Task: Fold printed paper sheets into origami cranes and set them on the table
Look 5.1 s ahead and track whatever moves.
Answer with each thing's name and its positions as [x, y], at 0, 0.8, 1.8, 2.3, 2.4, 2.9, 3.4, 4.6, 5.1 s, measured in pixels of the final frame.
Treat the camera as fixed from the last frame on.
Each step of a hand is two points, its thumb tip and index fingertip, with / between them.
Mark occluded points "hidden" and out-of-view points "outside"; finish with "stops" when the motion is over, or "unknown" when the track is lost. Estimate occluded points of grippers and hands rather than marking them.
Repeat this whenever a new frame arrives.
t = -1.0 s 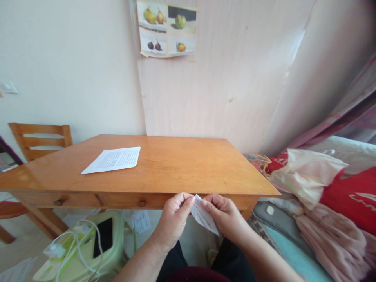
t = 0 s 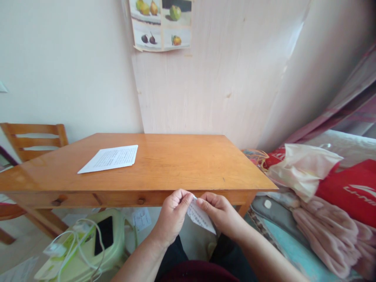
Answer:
folded printed paper crane: [200, 214] [200, 208] [193, 199] [194, 202] [195, 202] [200, 172] [203, 149] [195, 145] [196, 145]
left hand: [192, 194]/[192, 203] [193, 194]/[194, 202] [186, 189]/[187, 194] [185, 190]/[187, 196] [187, 190]/[187, 197] [199, 171]/[200, 177] [201, 161]/[202, 158] [197, 152]/[196, 156] [196, 151]/[196, 154]
right hand: [198, 201]/[201, 211] [198, 201]/[203, 211] [199, 204]/[203, 217] [205, 195]/[198, 197] [204, 200]/[196, 189] [200, 175]/[198, 179] [203, 154]/[203, 158] [196, 150]/[197, 156] [197, 149]/[199, 155]

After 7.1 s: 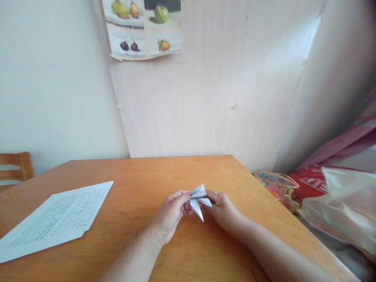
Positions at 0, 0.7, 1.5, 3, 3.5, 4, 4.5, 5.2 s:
folded printed paper crane: [198, 199] [199, 199] [201, 186] [200, 186] [201, 186] [194, 189] [193, 191] [191, 191]
left hand: [191, 195]/[194, 199] [193, 195]/[194, 200] [195, 200]/[196, 196] [198, 199]/[196, 197] [195, 200]/[192, 199] [190, 199]/[192, 197] [190, 200]/[190, 200] [188, 197]/[188, 197]
right hand: [199, 203]/[194, 201] [198, 204]/[191, 202] [200, 198]/[203, 204] [199, 200]/[200, 206] [199, 200]/[201, 205] [205, 197]/[200, 196] [208, 195]/[209, 173] [208, 192]/[209, 184]

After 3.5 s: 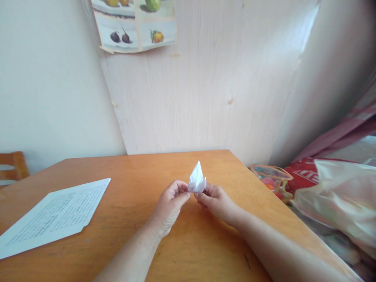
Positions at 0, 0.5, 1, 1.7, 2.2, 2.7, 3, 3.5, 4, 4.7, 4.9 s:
folded printed paper crane: [197, 180] [190, 183] [189, 185] [187, 185] [189, 187] [183, 185] [189, 183] [191, 184] [190, 188] stops
left hand: [191, 194]/[188, 193] [186, 193]/[188, 190] [186, 194]/[187, 193] [184, 191]/[184, 191] [185, 193]/[185, 192] [182, 189]/[183, 190] [184, 188]/[185, 187] [184, 186]/[189, 184] [184, 187]/[187, 186] [190, 189]/[189, 188] [192, 190]/[190, 188]
right hand: [195, 194]/[197, 198] [201, 190]/[196, 190] [203, 188]/[204, 167] [204, 186]/[205, 177] [206, 187]/[202, 173] [206, 188]/[203, 172] [201, 190]/[199, 185] [197, 191]/[198, 197] [197, 192]/[200, 203] [197, 190]/[201, 196] [197, 190]/[201, 195]

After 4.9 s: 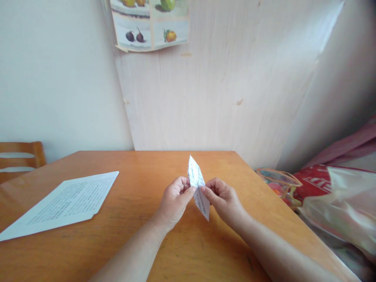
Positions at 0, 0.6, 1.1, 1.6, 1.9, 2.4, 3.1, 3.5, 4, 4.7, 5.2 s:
folded printed paper crane: [198, 187] [197, 187] [197, 185] [198, 187] [199, 186] [203, 190] [201, 192] [202, 189] [207, 181] stops
left hand: [197, 187]/[196, 186] [198, 188]/[196, 187] [194, 186]/[197, 184] [195, 188]/[200, 184] [200, 190]/[200, 186] [205, 193]/[204, 187] [199, 189]/[201, 184] [202, 192]/[199, 191] [201, 200]/[201, 193] stops
right hand: [203, 188]/[206, 193] [200, 197]/[199, 193] [200, 198]/[192, 194] [202, 192]/[199, 191] [202, 192]/[201, 192] [203, 189]/[203, 193] [205, 186]/[205, 195] [205, 188]/[203, 194] [208, 190]/[201, 188] [207, 190]/[200, 188] [206, 191]/[201, 192]

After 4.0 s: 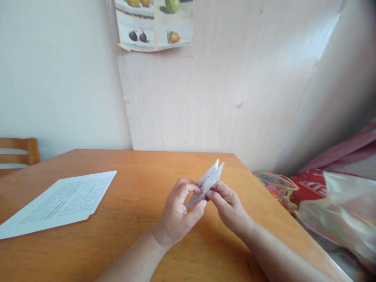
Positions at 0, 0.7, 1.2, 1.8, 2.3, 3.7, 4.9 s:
folded printed paper crane: [207, 183] [209, 186] [208, 185] [209, 183] [210, 183] [200, 194] [197, 196]
left hand: [201, 202]/[201, 195] [201, 201]/[203, 194] [200, 200]/[203, 196] [200, 198]/[200, 196] [203, 198]/[202, 195] [195, 199]/[198, 199] [197, 193]/[194, 196]
right hand: [208, 193]/[202, 190] [207, 192]/[201, 190] [206, 193]/[201, 194] [206, 194]/[202, 196] [206, 195]/[201, 194] [202, 197]/[202, 201] [200, 196]/[199, 200]

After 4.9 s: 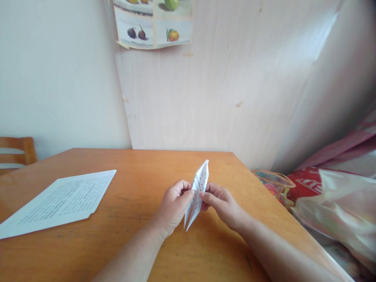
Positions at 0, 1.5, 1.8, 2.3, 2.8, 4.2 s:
folded printed paper crane: [197, 193] [199, 195] [198, 196] [202, 182] [199, 189] [199, 197]

